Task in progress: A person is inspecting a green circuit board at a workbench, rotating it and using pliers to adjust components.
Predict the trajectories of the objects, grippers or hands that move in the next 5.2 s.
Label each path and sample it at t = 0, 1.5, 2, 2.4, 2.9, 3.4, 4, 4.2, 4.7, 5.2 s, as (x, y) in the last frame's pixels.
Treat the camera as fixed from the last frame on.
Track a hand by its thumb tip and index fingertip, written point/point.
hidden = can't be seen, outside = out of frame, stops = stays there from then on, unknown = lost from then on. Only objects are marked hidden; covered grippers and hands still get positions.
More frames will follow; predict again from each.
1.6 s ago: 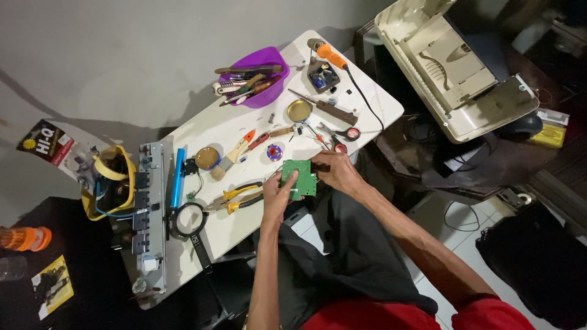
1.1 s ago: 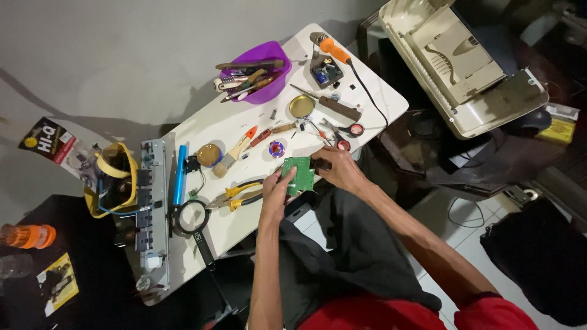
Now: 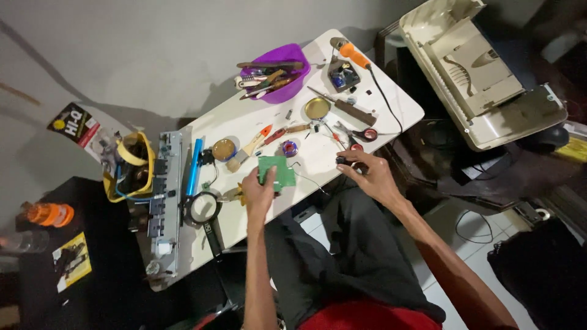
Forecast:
green circuit board: (276, 172) (250, 185) stops
small dark cylindrical capacitor: (343, 160) (231, 229) (225, 224) (228, 215) (262, 187) (278, 183) (282, 185) (280, 187) (272, 189) (270, 191)
yellow-handled pliers: (233, 194) (229, 198) (210, 186) (234, 197) (298, 203) (309, 204) (317, 206) (314, 208) (312, 208) (303, 211)
left hand: (277, 166)/(273, 168) (233, 236)/(228, 229) (227, 229)/(221, 222) (229, 219)/(223, 211) (262, 192)/(255, 177) (278, 187)/(272, 171) (282, 188)/(279, 175) (280, 188)/(277, 176) (272, 190)/(268, 178) (270, 192)/(267, 182)
right hand: (338, 167)/(337, 151) (251, 205)/(243, 191) (220, 188)/(213, 175) (238, 197)/(246, 201) (301, 201)/(312, 208) (305, 203)/(320, 213) (314, 208)/(323, 218) (308, 209)/(317, 220) (309, 210)/(307, 217) (298, 213)/(305, 224)

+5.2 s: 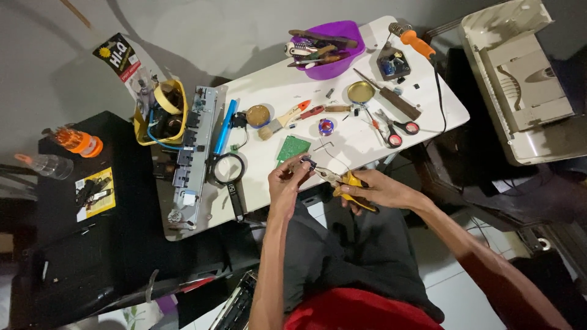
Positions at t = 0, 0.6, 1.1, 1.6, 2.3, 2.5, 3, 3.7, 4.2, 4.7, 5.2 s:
green circuit board: (293, 151) (293, 151) (293, 151) (293, 151) (293, 151) (300, 154) (323, 148) (326, 156) (325, 152) stops
small dark cylindrical capacitor: (308, 162) (285, 167) (246, 194) (284, 185) (341, 171) (361, 164) (381, 161) (384, 157) (367, 166) (356, 172) (357, 173)
yellow-handled pliers: (347, 186) (329, 190) (269, 176) (258, 173) stops
left hand: (310, 163)/(306, 153) (285, 170)/(282, 161) (251, 196)/(242, 190) (242, 208)/(237, 204) (315, 178)/(305, 167) (312, 168)/(284, 147) (330, 166)/(308, 143) (299, 154)/(322, 148) (300, 147)/(325, 147) (297, 145)/(327, 147) (294, 144)/(327, 147)
right hand: (339, 187)/(341, 200) (323, 194)/(319, 195) (270, 189)/(273, 170) (260, 187)/(259, 164) (338, 180)/(340, 171) (357, 172)/(361, 163) (375, 169)/(382, 153) (384, 164)/(386, 152) (371, 171)/(372, 159) (362, 178)/(361, 169) (360, 178)/(362, 170)

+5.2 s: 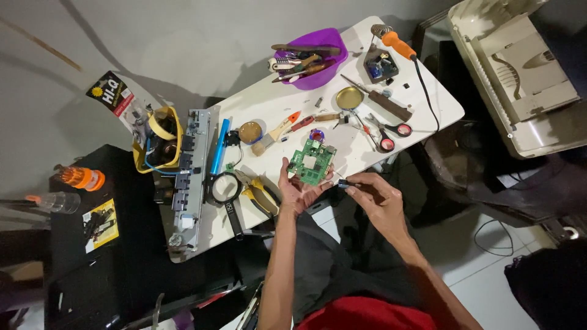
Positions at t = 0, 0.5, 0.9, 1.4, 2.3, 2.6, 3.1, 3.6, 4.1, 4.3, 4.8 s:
small dark cylindrical capacitor: (345, 183) (347, 181) (343, 171) (337, 161) (332, 160) (339, 161) (329, 161) (328, 159) (319, 163) stops
left hand: (284, 157)/(317, 158) (289, 159)/(316, 156) (294, 164)/(318, 158) (294, 164)/(316, 160) (295, 167)/(315, 160) (294, 166)/(312, 158) (295, 168)/(316, 158) (294, 168)/(317, 162) (299, 169)/(316, 162) (300, 171)/(319, 162) (301, 173)/(319, 162)
right hand: (349, 189)/(349, 180) (351, 188)/(351, 179) (348, 177)/(348, 165) (342, 168)/(342, 157) (343, 165)/(341, 156) (342, 169)/(344, 158) (334, 168)/(335, 156) (332, 166)/(331, 154) (326, 168)/(322, 156) (326, 167)/(323, 155) (329, 168)/(330, 158)

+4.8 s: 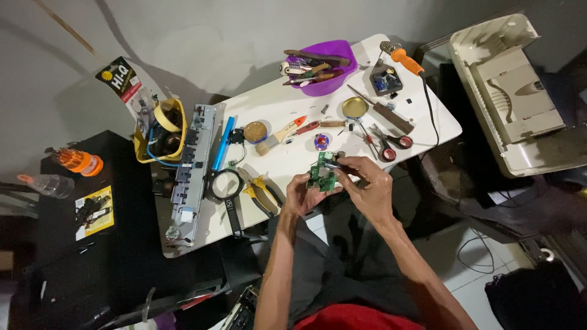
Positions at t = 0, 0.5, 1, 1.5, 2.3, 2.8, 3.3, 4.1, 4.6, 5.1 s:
green circuit board: (323, 172) (330, 164) (322, 154) (324, 154) (305, 174) (313, 207) (327, 214) (323, 227) (328, 232) (341, 234)
small dark cylindrical capacitor: (331, 166) (342, 160) (353, 157) (347, 156) (338, 159) (339, 181) (363, 195) (384, 224) (383, 231) (380, 229)
left hand: (307, 175)/(325, 166) (326, 177)/(327, 151) (335, 170)/(307, 138) (335, 170)/(308, 140) (284, 176)/(298, 168) (288, 209)/(306, 201) (301, 205)/(324, 206) (292, 214)/(303, 214) (307, 217)/(323, 216) (327, 214)/(349, 213)
right hand: (338, 171)/(340, 160) (347, 165)/(347, 157) (356, 162)/(358, 152) (350, 160)/(352, 150) (340, 166)/(344, 155) (344, 183)/(341, 173) (371, 198)/(368, 187) (385, 230)/(389, 219) (387, 236)/(389, 226) (383, 236)/(384, 224)

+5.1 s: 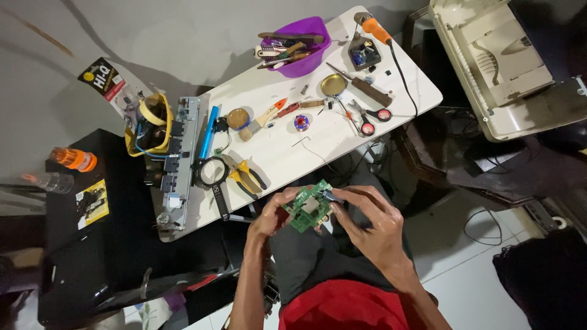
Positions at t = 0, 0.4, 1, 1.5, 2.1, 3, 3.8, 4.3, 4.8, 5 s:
green circuit board: (309, 206) (308, 206) (312, 204) (311, 204) (311, 203) (313, 204) (312, 205) (311, 204) (308, 164) (312, 152)
small dark cylindrical capacitor: (330, 195) (331, 192) (333, 187) (332, 187) (331, 187) (334, 188) (333, 188) (332, 187) (329, 158) (330, 147)
left hand: (293, 187)/(318, 186) (294, 188)/(321, 183) (305, 192)/(324, 181) (307, 193)/(326, 181) (305, 193)/(325, 179) (306, 194)/(328, 179) (305, 192)/(326, 179) (305, 193)/(327, 179) (317, 178)/(313, 146) (320, 168)/(314, 134)
right hand: (334, 201)/(333, 189) (333, 198)/(335, 188) (336, 193)/(337, 184) (335, 196)/(337, 187) (335, 192)/(336, 184) (337, 193)/(339, 184) (337, 192)/(338, 185) (336, 193)/(338, 184) (330, 165)/(328, 152) (331, 152)/(330, 142)

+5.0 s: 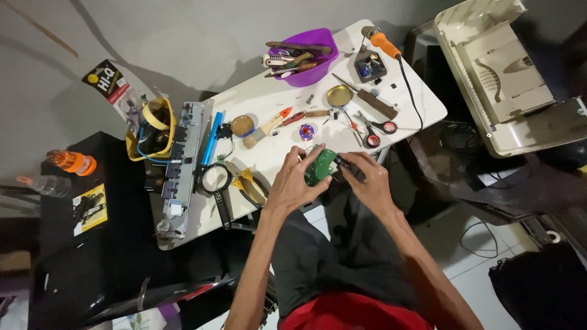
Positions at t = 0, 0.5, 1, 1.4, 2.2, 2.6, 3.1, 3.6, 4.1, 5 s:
green circuit board: (321, 166) (320, 157) (310, 176) stops
left hand: (330, 183)/(324, 148) (326, 162)/(327, 137) (291, 178)/(299, 168) (292, 178)/(304, 163) (302, 171)/(315, 150) (303, 172)/(314, 153) (301, 175)/(314, 156) (304, 174)/(319, 153) stops
right hand: (341, 166)/(340, 157) (338, 157)/(340, 145) (337, 158)/(334, 147) (329, 161)/(326, 151) (329, 163)/(328, 154) stops

